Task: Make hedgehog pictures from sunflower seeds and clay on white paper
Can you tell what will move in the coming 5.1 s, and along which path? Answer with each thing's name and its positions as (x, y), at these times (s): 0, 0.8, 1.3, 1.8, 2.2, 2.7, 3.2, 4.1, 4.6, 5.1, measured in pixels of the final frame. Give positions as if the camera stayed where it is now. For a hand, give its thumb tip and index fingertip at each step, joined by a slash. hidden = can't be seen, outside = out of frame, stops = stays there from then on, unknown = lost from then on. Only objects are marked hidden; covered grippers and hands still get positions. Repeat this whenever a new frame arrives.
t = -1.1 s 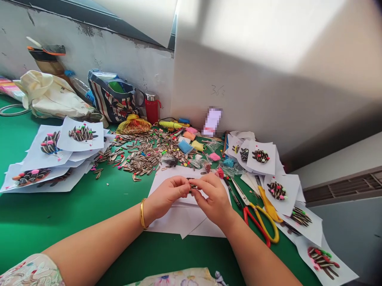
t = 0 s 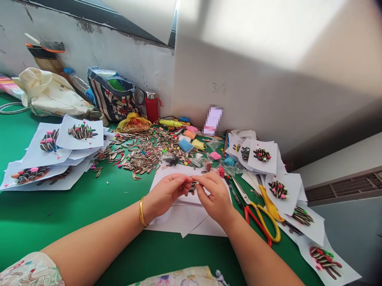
small plastic bag of brown clay: (208, 167) (208, 167) (208, 167) (208, 167) (208, 167) (208, 167) (208, 167) (191, 179) (192, 184) (191, 186)
tiny piece of red clay: (188, 177) (189, 177) (188, 181) (187, 185) (185, 185) (185, 184) hidden hidden hidden hidden
left hand: (188, 176)/(191, 182) (185, 172)/(187, 177) (194, 183)/(192, 191) (183, 177)/(182, 177) (180, 183)/(182, 185) (179, 183)/(181, 185) (179, 182)/(182, 184) (187, 180)/(187, 181) (189, 186)/(196, 181) (189, 185)/(189, 185)
right hand: (199, 184)/(191, 177) (199, 183)/(191, 177) (191, 188)/(187, 185) (190, 185)/(187, 185) (188, 185)/(185, 185) (188, 185)/(185, 184) (206, 172)/(204, 170) (198, 180)/(193, 172) (196, 181)/(191, 191) (196, 181)/(185, 187)

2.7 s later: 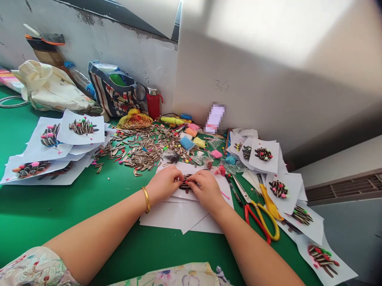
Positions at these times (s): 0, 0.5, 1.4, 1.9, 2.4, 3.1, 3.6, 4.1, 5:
small plastic bag of brown clay: (209, 165) (209, 165) (193, 176) (194, 182) (193, 183) (196, 179) (195, 181) (196, 175) (209, 163)
left hand: (180, 181)/(182, 183) (180, 179)/(183, 181) (189, 177)/(189, 178) (191, 183)/(197, 178) (190, 183)/(191, 183) (188, 179)/(194, 177) (190, 183)/(190, 188) (187, 175)/(188, 177) (187, 170)/(188, 173)
right hand: (189, 182)/(186, 182) (207, 170)/(205, 168) (199, 178)/(194, 170) (197, 179)/(192, 189) (197, 179)/(187, 184) (200, 181)/(200, 179) (197, 185)/(195, 186) (201, 180)/(199, 180) (207, 173)/(205, 165)

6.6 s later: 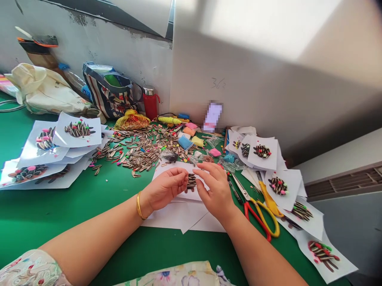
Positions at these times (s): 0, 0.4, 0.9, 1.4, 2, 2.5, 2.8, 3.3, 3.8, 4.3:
small plastic bag of red clay: (220, 168) (220, 168) (220, 168) (220, 168) (220, 168) (220, 168) (220, 169) (200, 178) (194, 184) (197, 183)
tiny piece of brown clay: hidden hidden (190, 183) (195, 176) (195, 177) (195, 177) hidden hidden hidden hidden
left hand: (186, 174)/(186, 175) (187, 176)/(188, 177) (194, 182)/(187, 192) (176, 161)/(179, 171) (175, 162)/(179, 171) (176, 162)/(179, 171) (176, 161)/(179, 171) (191, 181)/(193, 177) (193, 180)/(193, 182) (194, 186)/(196, 186)
right hand: (199, 180)/(193, 172) (200, 180)/(193, 172) (190, 187)/(187, 186) (198, 179)/(194, 177) (197, 179)/(193, 177) (197, 177)/(195, 178) (224, 173)/(216, 163) (202, 181)/(196, 177) (193, 187)/(189, 179) (195, 183)/(196, 182)

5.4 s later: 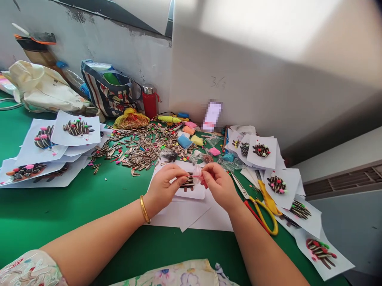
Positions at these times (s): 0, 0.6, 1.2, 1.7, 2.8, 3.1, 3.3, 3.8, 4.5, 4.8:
small plastic bag of red clay: (200, 176) (197, 180) (207, 172) (217, 168) hidden hidden hidden hidden hidden hidden
left hand: (186, 177)/(189, 177) (189, 179)/(192, 176) (186, 171)/(185, 173) (186, 171)/(181, 172) (183, 168)/(184, 179) (184, 168)/(187, 173) (184, 170)/(185, 175) (185, 171)/(188, 169) (181, 165)/(182, 176) (187, 175)/(186, 174)
right hand: (204, 173)/(203, 175) (202, 178)/(197, 176) (211, 168)/(208, 167) (219, 170)/(215, 163) (197, 181)/(188, 176) (198, 180)/(190, 175) (199, 180)/(190, 175) (198, 180)/(190, 174) (200, 179)/(191, 173) (200, 178)/(192, 172)

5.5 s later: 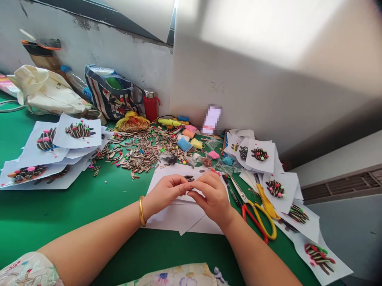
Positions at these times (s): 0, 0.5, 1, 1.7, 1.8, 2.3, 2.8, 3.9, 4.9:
small plastic bag of pink clay: (213, 155) (213, 155) (213, 155) (213, 155) (213, 155) (213, 155) (211, 154) (192, 183) (191, 187)
tiny piece of red clay: (190, 188) (195, 180) (192, 183) (191, 184) (192, 185) (191, 185) (191, 185) hidden hidden
left hand: (193, 185)/(189, 191) (185, 174)/(189, 180) (177, 164)/(179, 171) (176, 164)/(180, 171) (176, 164)/(179, 171) (175, 164)/(179, 171) (175, 165)/(179, 172) (188, 181)/(188, 180) (187, 183)/(187, 188)
right hand: (190, 191)/(187, 186) (198, 181)/(195, 182) (196, 184)/(193, 184) (194, 184)/(193, 184) (194, 184)/(193, 184) (201, 175)/(201, 179) (217, 158)/(210, 151) (193, 185)/(192, 178) (195, 187)/(189, 185)

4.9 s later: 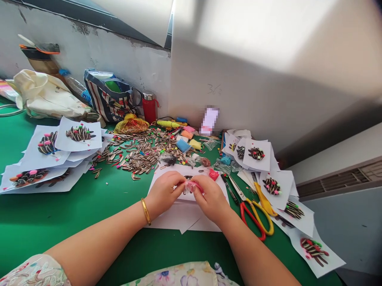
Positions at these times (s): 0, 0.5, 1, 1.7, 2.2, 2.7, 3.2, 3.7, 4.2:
small plastic bag of pink clay: (191, 186) (195, 186) (204, 177) (218, 170) stops
tiny piece of pink clay: hidden hidden (183, 173) (183, 176) (184, 175) (188, 177) stops
left hand: (187, 183)/(187, 187) (187, 182)/(187, 187) (188, 176)/(188, 175) (186, 174)/(184, 176) (185, 174)/(185, 176) (186, 175)/(188, 176) (185, 175)/(187, 180) (186, 177)/(185, 182) (186, 177)/(189, 181)
right hand: (195, 186)/(189, 184) (195, 186)/(192, 187) (204, 180)/(200, 175) (216, 172)/(215, 163) (200, 186)/(193, 178) (198, 189)/(190, 181) stops

